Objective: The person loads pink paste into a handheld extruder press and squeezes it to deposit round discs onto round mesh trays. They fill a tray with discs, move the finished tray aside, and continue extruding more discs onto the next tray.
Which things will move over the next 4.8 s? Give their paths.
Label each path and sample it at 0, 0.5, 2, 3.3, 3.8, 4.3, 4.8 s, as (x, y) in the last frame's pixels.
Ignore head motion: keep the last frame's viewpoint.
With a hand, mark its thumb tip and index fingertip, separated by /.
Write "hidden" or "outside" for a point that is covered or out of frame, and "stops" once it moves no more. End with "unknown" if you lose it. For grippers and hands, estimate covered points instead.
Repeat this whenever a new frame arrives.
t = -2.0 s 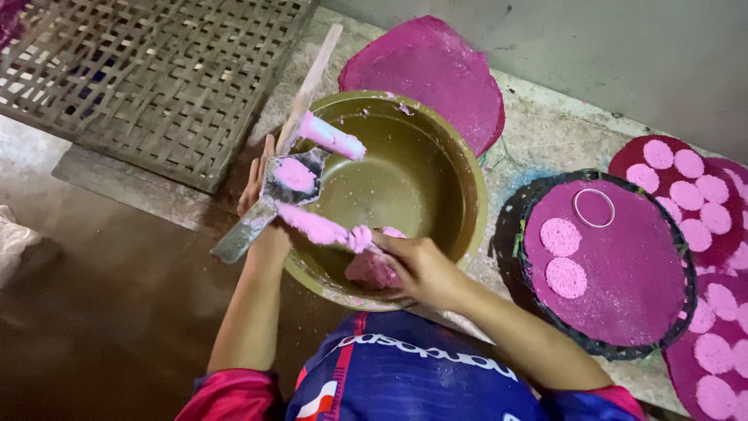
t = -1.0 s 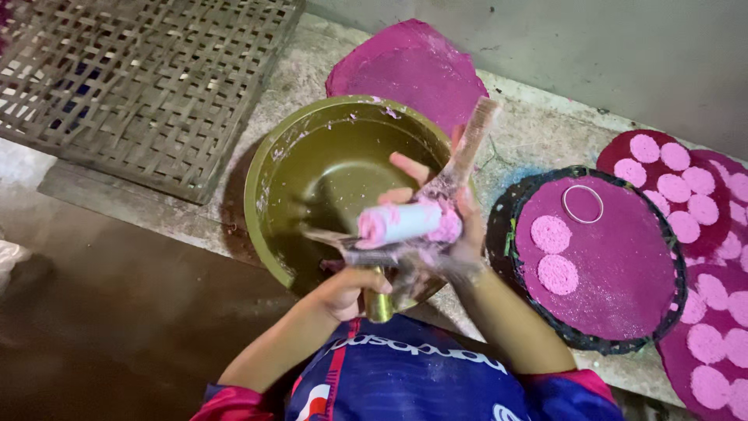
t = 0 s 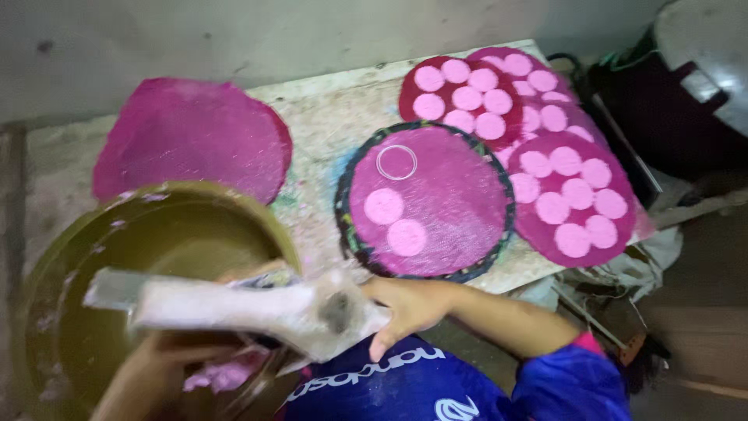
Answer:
metal handheld extruder press: (306, 313) (476, 243) (460, 231) (426, 197) (405, 196) (414, 187) (441, 179)
black-rimmed round tray with magenta mesh: (427, 201) (413, 210) (421, 186) stops
left hand: (264, 327)/(286, 293) (354, 154)/(352, 156) (378, 192)/(385, 167) (338, 169)/(350, 166) (320, 156)/(332, 156) (331, 151)/(342, 151) (380, 197)/(370, 168)
right hand: (376, 363)/(339, 322) (502, 304)/(477, 256) (509, 260)/(474, 268) (455, 196)/(479, 233) (438, 201)/(451, 229) (445, 191)/(462, 218) (489, 189)/(456, 205)

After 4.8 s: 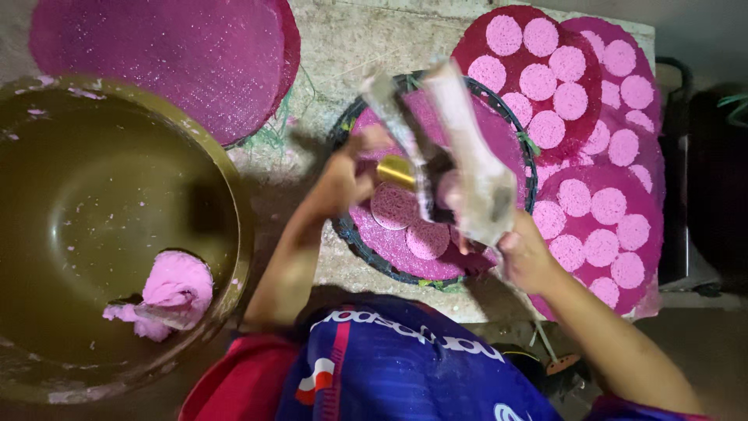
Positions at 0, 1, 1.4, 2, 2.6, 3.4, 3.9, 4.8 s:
metal handheld extruder press: (458, 193) (446, 177) (396, 134) (395, 123) (399, 120) (493, 136) (568, 222) outside
thin white ring mold: (385, 161) (385, 161) (385, 161) (385, 161) (385, 161) (386, 157) (421, 116) (419, 119)
left hand: (381, 176)/(383, 134) (353, 96)/(388, 82) (281, 66)/(311, 81) (296, 51)/(313, 69) (306, 52)/(321, 70) (401, 176)/(373, 120) (445, 141)/(427, 61) outside
right hand: (508, 238)/(462, 225) (492, 200)/(465, 229) (435, 143)/(453, 185) (425, 138)/(436, 148) (434, 132)/(446, 155) (527, 189)/(485, 175) (573, 276)/(530, 256) outside/(381, 415)

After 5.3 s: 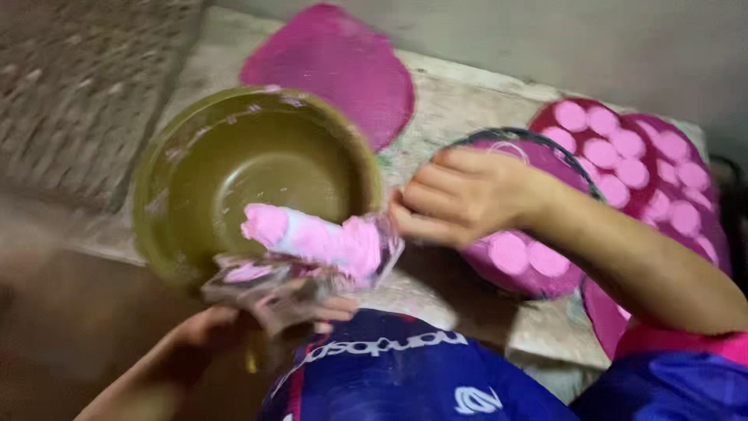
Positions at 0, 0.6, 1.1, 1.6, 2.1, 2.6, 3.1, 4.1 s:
metal handheld extruder press: (292, 278) (205, 287) (237, 273) (276, 257) (256, 232) (275, 237) (252, 227) (269, 228)
paste-covered spatula: (283, 255) (288, 243) (318, 277) (341, 230) (319, 223) (306, 235) (258, 214) (285, 220)
left hand: (282, 382)/(315, 264) (243, 258)/(203, 233) (260, 247)/(219, 229) (283, 245)/(252, 203) (278, 245)/(264, 212) (295, 236)/(283, 209) (277, 228)/(276, 210) (271, 232)/(263, 203)
right hand: (416, 205)/(401, 205) (322, 247)/(317, 243) (359, 288)/(335, 270) (390, 226)/(375, 218) (383, 240)/(356, 222) (361, 246)/(341, 226) (316, 229)/(294, 208) (285, 231)/(277, 216)

